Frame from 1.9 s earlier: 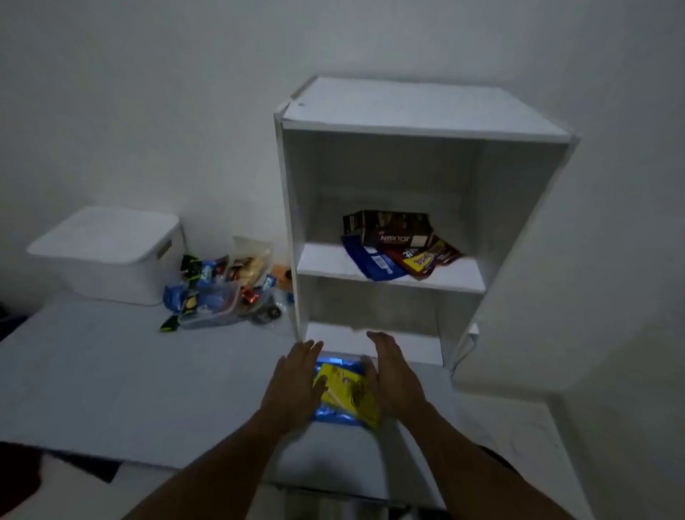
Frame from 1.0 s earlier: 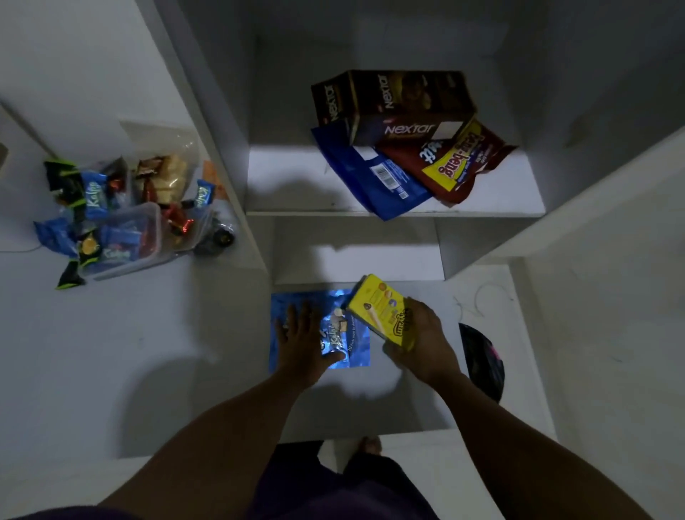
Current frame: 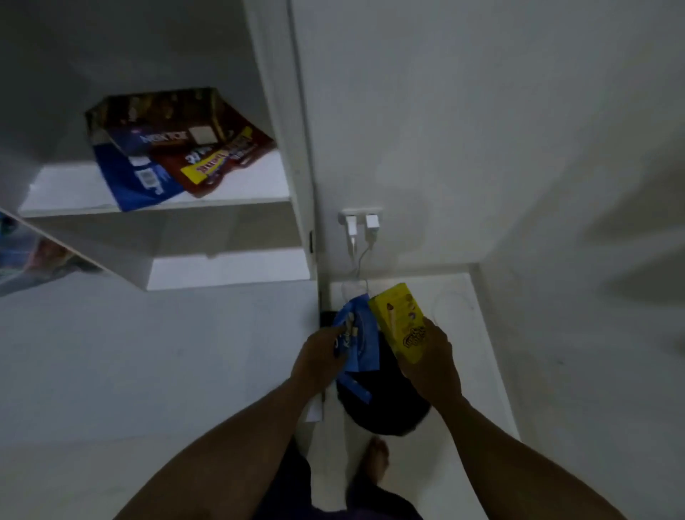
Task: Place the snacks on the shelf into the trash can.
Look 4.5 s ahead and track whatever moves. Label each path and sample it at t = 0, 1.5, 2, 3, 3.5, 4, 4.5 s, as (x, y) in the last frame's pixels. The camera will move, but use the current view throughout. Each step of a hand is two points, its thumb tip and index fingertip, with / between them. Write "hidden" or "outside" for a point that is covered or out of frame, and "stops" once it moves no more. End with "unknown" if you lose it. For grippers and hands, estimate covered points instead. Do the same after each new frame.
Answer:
yellow snack box: (400, 321) (376, 368) stops
shiny blue snack pouch: (359, 335) (380, 375) stops
brown Nextar box: (161, 120) (161, 120) (161, 120) (100, 62) (83, 67) (57, 64) (58, 65)
bunch of blue and red snack pouches: (177, 167) (177, 167) (177, 167) (157, 144) (180, 139) (168, 129) (163, 130)
left hand: (345, 353)/(345, 332) (361, 338)/(354, 326) (168, 230)/(151, 210) (96, 99)/(43, 33) (78, 102)/(9, 31) (64, 106)/outside (65, 109)/outside
right hand: (391, 353)/(417, 324) (387, 328)/(394, 313) (228, 219)/(222, 192) (66, 171)/(107, 131) (125, 150)/(127, 123) (116, 151)/(93, 123) (114, 148)/(85, 108)

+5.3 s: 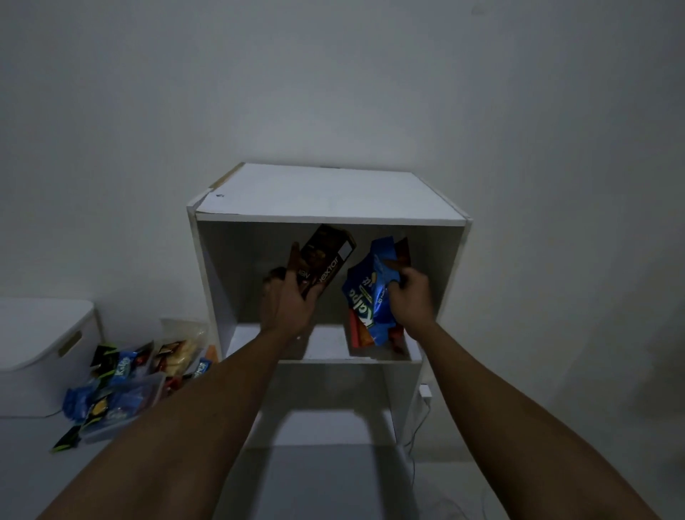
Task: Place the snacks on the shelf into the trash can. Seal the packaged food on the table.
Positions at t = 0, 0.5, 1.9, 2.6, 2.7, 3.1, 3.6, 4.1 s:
brown Nextar box: (322, 258) (410, 348) outside hidden hidden hidden hidden hidden
bunch of blue and red snack pouches: (375, 298) (466, 406) outside hidden hidden hidden hidden hidden
left hand: (318, 282)/(291, 243) (425, 381)/(382, 335) outside outside outside (452, 509)/(423, 494) outside/(180, 502) (82, 472)/(63, 456)
right hand: (394, 285)/(384, 270) (458, 388)/(461, 363) outside outside outside (471, 487)/(454, 479) (262, 485)/(248, 473) (152, 442)/(145, 432)

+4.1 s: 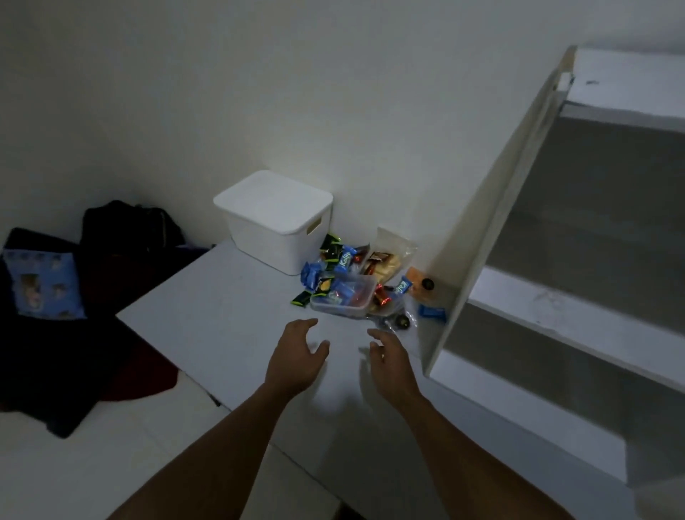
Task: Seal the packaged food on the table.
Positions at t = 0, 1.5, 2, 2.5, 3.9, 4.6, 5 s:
clear plastic container of wafers: (344, 295) (316, 309) stops
clear zip bag of golden snacks: hidden (362, 297) (362, 297) (373, 300) (324, 201) (310, 173) (309, 164)
left hand: (328, 342)/(314, 320) (294, 301)/(289, 305) (298, 302)/(294, 293) (379, 302)/(383, 303) (316, 155)/(321, 163) (299, 121)/(300, 128) (295, 112)/(292, 111)
right hand: (375, 343)/(369, 330) (334, 314)/(350, 313) (344, 323)/(346, 323) (403, 303)/(396, 297) (317, 160)/(321, 150) (299, 121)/(302, 130) (302, 110)/(302, 115)

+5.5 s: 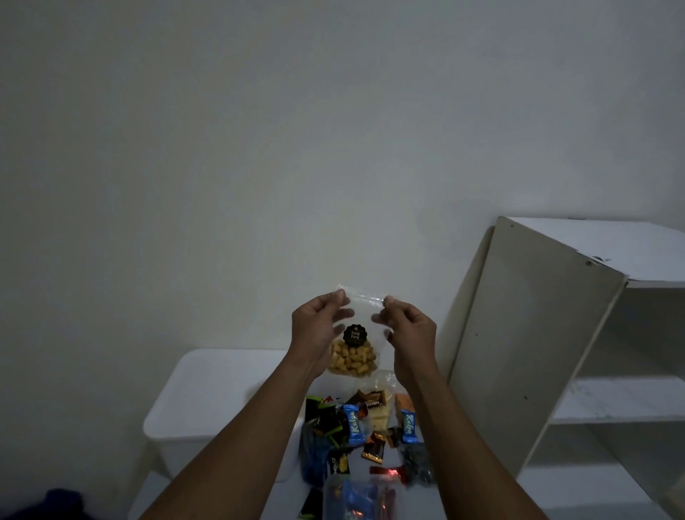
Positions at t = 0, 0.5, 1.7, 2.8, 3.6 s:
clear zip bag of golden snacks: (354, 339) (343, 353) (347, 394) (341, 391) (333, 409)
left hand: (342, 293)/(347, 295) (349, 301)/(356, 310) (354, 372)/(354, 362) (340, 384)/(344, 358) (329, 370)/(316, 351)
right hand: (386, 300)/(378, 304) (356, 307)/(357, 321) (356, 352)/(354, 366) (353, 378)/(351, 358) (334, 387)/(336, 367)

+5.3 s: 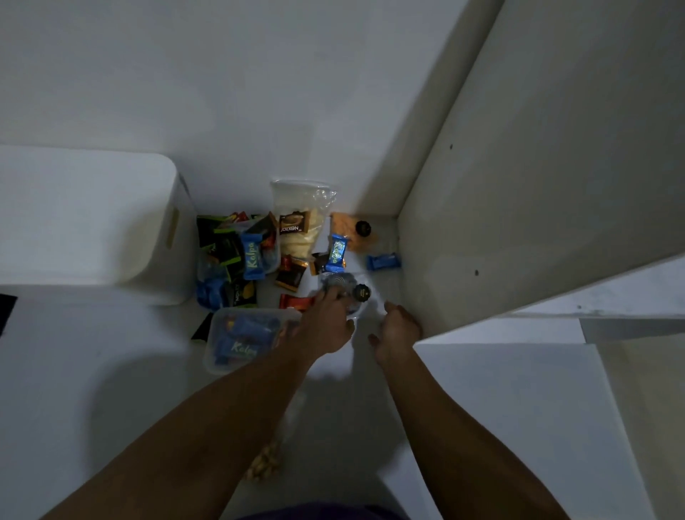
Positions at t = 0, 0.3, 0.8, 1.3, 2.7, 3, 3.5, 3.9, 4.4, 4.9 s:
clear zip bag of dark snacks: (351, 292) (352, 278) (291, 273) (34, 225) outside (6, 252) outside outside outside (24, 282)
left hand: (350, 319)/(353, 301) (342, 289)/(344, 286) (268, 201)/(275, 201) outside outside outside outside outside outside outside
right hand: (383, 305)/(384, 301) (377, 280)/(382, 275) (332, 226)/(342, 228) outside/(3, 29) outside (18, 148)/(97, 203) (38, 175)/(68, 192) outside outside (45, 233)/(107, 273)

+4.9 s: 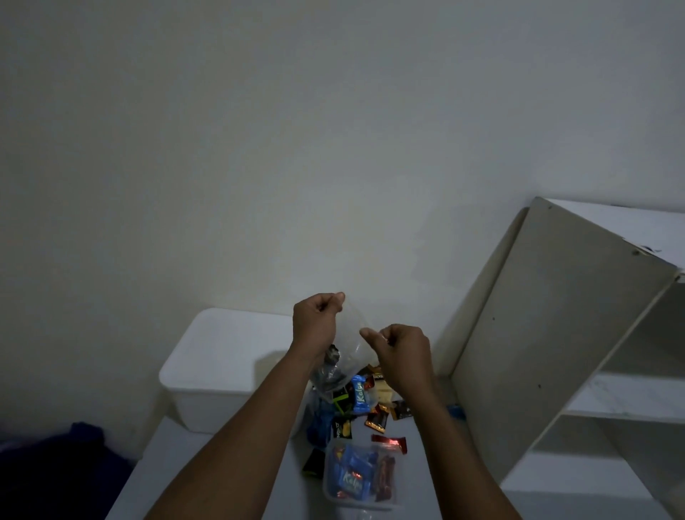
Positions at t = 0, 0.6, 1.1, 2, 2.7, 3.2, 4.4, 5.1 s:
clear zip bag of dark snacks: (338, 352) (363, 373) (363, 379) (366, 365) (365, 355) (363, 374) (442, 440) outside
left hand: (342, 291)/(346, 300) (371, 330)/(366, 324) (368, 346)/(367, 335) (367, 361)/(376, 329) (366, 340)/(365, 314) (366, 330)/(367, 332) (424, 435)/(412, 420) outside
right hand: (364, 327)/(376, 350) (375, 330)/(369, 341) (380, 333)/(374, 343) (382, 342)/(375, 331) (374, 354)/(370, 339) (375, 331)/(369, 335) (452, 451)/(451, 457) outside/(472, 498)

